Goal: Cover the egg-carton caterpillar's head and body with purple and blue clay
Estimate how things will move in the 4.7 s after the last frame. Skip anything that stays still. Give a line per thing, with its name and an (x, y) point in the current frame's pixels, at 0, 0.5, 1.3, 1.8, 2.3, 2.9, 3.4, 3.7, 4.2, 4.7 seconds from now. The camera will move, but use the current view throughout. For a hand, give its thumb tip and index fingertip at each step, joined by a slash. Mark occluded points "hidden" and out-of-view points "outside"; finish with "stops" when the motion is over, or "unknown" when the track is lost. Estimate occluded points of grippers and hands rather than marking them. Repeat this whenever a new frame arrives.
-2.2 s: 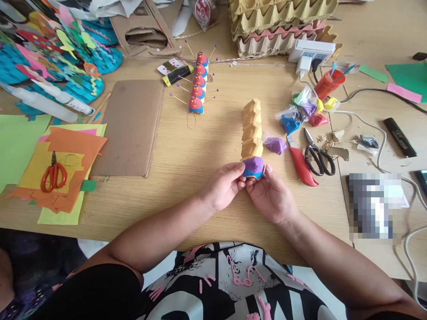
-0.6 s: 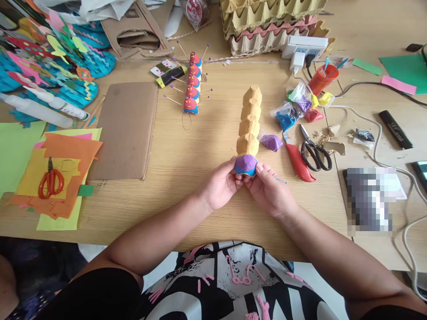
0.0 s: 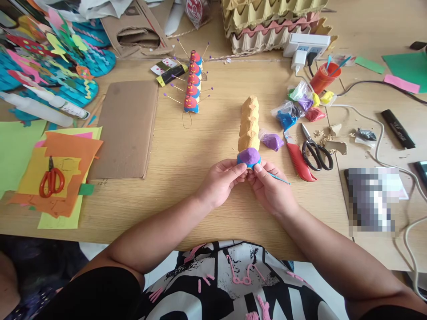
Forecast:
yellow egg-carton strip with purple and blue clay head: (250, 132) (251, 134) (249, 133) (248, 132) (249, 131) (248, 134) (248, 134) (249, 132) (252, 133) (262, 121)
thin blue sculpting tool: (275, 177) (277, 178) (279, 178) (279, 178) (278, 177) (283, 180) (287, 183) (287, 183) (286, 184) hidden
left hand: (247, 163)/(248, 168) (249, 167)/(251, 168) (243, 160)/(242, 170) (241, 158)/(241, 166) (241, 157)/(242, 168) (240, 155)/(246, 162) (247, 161)/(249, 167) (249, 164)/(251, 165) (244, 159)/(248, 169) (240, 157)/(246, 170)

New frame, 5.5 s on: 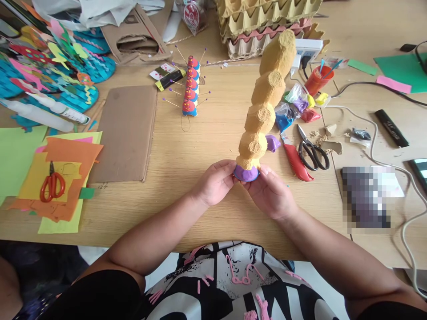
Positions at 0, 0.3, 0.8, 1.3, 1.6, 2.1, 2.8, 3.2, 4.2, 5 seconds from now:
yellow egg-carton strip with purple and blue clay head: (262, 114) (256, 119) (254, 122) (255, 125) (253, 125) (251, 134) (246, 137) stops
thin blue sculpting tool: hidden (286, 183) (279, 183) (278, 183) (276, 182) (271, 180) (275, 180) (273, 181) (278, 182) hidden
left hand: (239, 160)/(235, 172) (237, 160)/(240, 171) (237, 158)/(241, 162) (239, 159)/(242, 161) (239, 158)/(241, 161) (236, 155)/(242, 163) (248, 169)/(247, 167) (250, 172)/(247, 172) (247, 170)/(248, 171) (244, 164)/(245, 174)
right hand: (259, 166)/(253, 171) (260, 166)/(251, 173) (261, 167)/(252, 174) (258, 170)/(256, 173) (258, 169)/(254, 171) (250, 172)/(248, 172) (256, 164)/(253, 171) (254, 167)/(252, 175) (258, 166)/(254, 169) (258, 161)/(254, 168)

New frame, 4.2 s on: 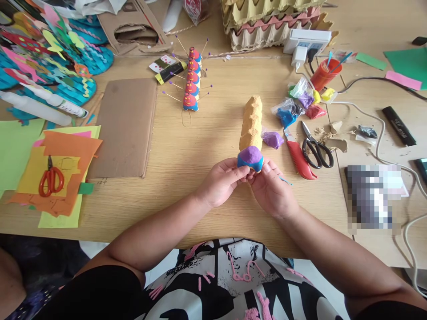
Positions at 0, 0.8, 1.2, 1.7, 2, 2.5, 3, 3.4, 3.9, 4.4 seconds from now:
yellow egg-carton strip with purple and blue clay head: (252, 133) (249, 133) (251, 126) (253, 128) (254, 130) (254, 122) (257, 113) (251, 122) (243, 125) (240, 133)
thin blue sculpting tool: (282, 180) hidden hidden hidden hidden hidden hidden hidden (300, 158) (291, 153)
left hand: (250, 167)/(250, 169) (247, 161)/(247, 171) (248, 163)/(246, 173) (243, 156)/(242, 170) (250, 163)/(249, 169) (243, 153)/(248, 163) (242, 152)/(242, 161) (246, 171)/(251, 153) (242, 165)/(248, 153) (237, 168)/(242, 157)
right hand: (262, 164)/(257, 166) (261, 159)/(257, 165) (263, 157)/(254, 164) (260, 157)/(253, 162) (263, 153)/(256, 160) (259, 159)/(254, 164) (260, 155)/(255, 160) (259, 153)/(256, 157) (289, 136)/(273, 155) (271, 147)/(273, 144)

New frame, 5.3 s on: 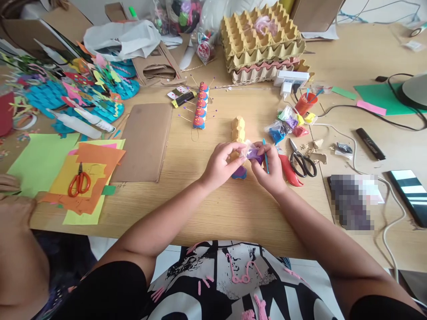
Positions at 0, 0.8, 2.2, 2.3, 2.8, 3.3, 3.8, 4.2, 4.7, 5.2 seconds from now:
left hand: (246, 158)/(245, 149) (246, 158)/(247, 156) (247, 160)/(243, 162) (244, 155)/(241, 159) (246, 157)/(245, 158) (248, 158)/(250, 155) (247, 157)/(248, 156) (248, 156)/(249, 155) (246, 158)/(246, 158) (242, 151)/(243, 152)
right hand: (250, 161)/(257, 159) (247, 163)/(259, 159) (256, 157)/(255, 156) (248, 164)/(252, 155) (249, 160)/(254, 158) (251, 163)/(252, 159) (248, 161)/(249, 157) (247, 166)/(248, 153) (244, 165)/(248, 160) (250, 160)/(253, 156)

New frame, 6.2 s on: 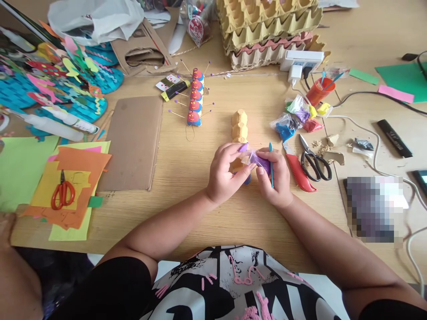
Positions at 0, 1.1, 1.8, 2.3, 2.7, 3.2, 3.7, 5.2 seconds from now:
small plastic bag of purple clay: (258, 161) (259, 158) (259, 171) (259, 169) (271, 161) hidden hidden (266, 161)
thin blue sculpting tool: (272, 165) (279, 160) (274, 165) (273, 162) (272, 152) (265, 159) (273, 153) (273, 145)
small piece of purple clay: (244, 148) (238, 139) (243, 149) (246, 147) (240, 147) (252, 162) (254, 158) (225, 151)
left hand: (252, 166)/(246, 146) (254, 163)/(242, 138) (259, 166)/(244, 150) (256, 164)/(248, 147) (220, 141)/(240, 146) (234, 160)/(255, 164) (232, 150)/(256, 152) (229, 141)/(221, 147)
right hand: (257, 169)/(256, 155) (256, 167)/(267, 154) (260, 165)/(257, 169) (258, 164)/(259, 165) (264, 151)/(263, 152) (251, 166)/(249, 156) (257, 162)/(254, 159) (262, 153)/(262, 156)

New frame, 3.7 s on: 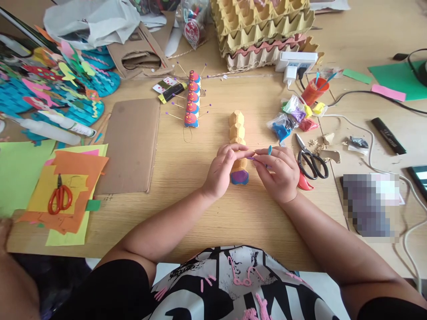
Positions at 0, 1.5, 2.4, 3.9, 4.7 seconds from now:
small plastic bag of purple clay: hidden (263, 161) (247, 161) (255, 159) (258, 160)
thin blue sculpting tool: (270, 153) (269, 144) hidden (268, 142) (272, 142)
small piece of purple clay: (251, 158) (222, 151) (233, 161) (231, 156) (238, 160)
left hand: (229, 150)/(253, 152) (226, 141)/(218, 148) (250, 158)/(247, 162) (247, 152)/(242, 157) (253, 160)/(255, 155)
right hand: (254, 161)/(251, 159) (259, 153)/(259, 156) (269, 154)/(268, 151) (246, 167)/(252, 154) (250, 167)/(260, 159)

